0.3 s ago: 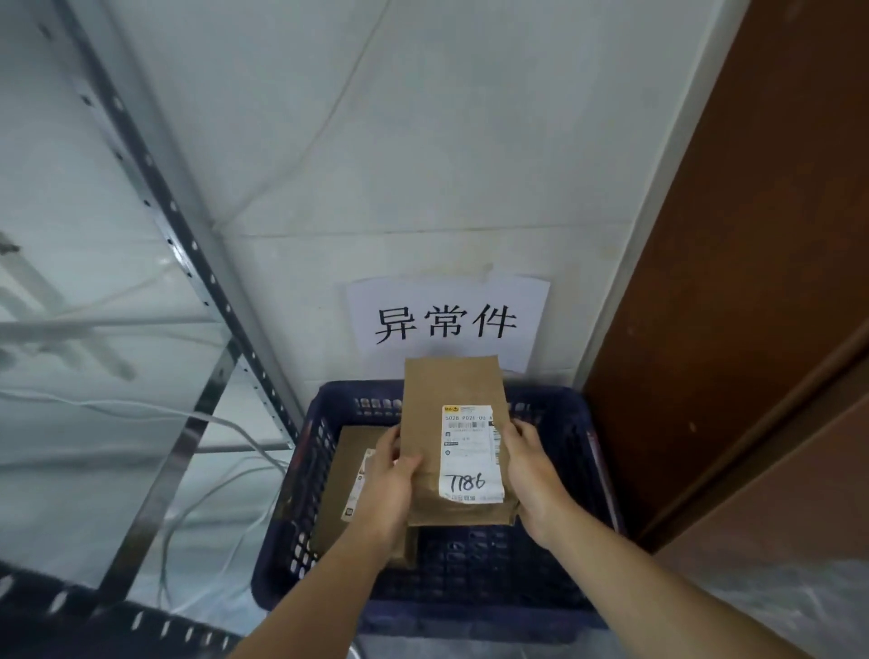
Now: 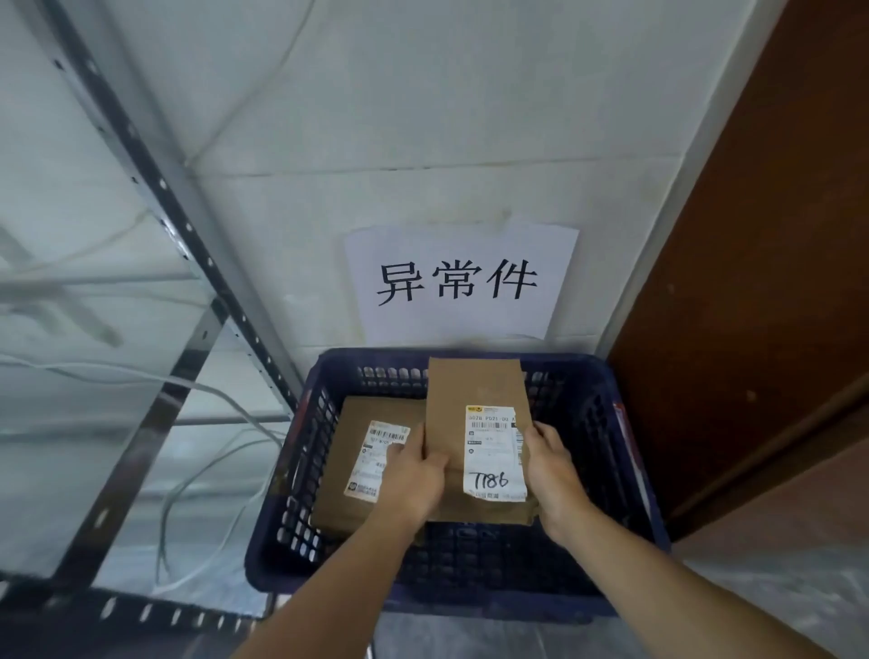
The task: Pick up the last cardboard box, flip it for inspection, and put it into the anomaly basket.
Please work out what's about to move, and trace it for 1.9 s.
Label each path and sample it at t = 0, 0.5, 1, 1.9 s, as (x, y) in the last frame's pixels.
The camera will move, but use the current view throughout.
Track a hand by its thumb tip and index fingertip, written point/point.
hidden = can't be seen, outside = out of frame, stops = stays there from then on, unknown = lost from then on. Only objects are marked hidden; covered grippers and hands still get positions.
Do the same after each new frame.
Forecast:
brown cardboard box marked 7186: (478, 440) (467, 455) (469, 455) (467, 468)
left hand: (445, 445)/(442, 418) (438, 473)/(427, 464) (462, 482)/(427, 463) (475, 491)/(455, 497)
right hand: (523, 420)/(521, 418) (507, 448)/(502, 445) (505, 463)/(497, 458) (496, 468)/(504, 463)

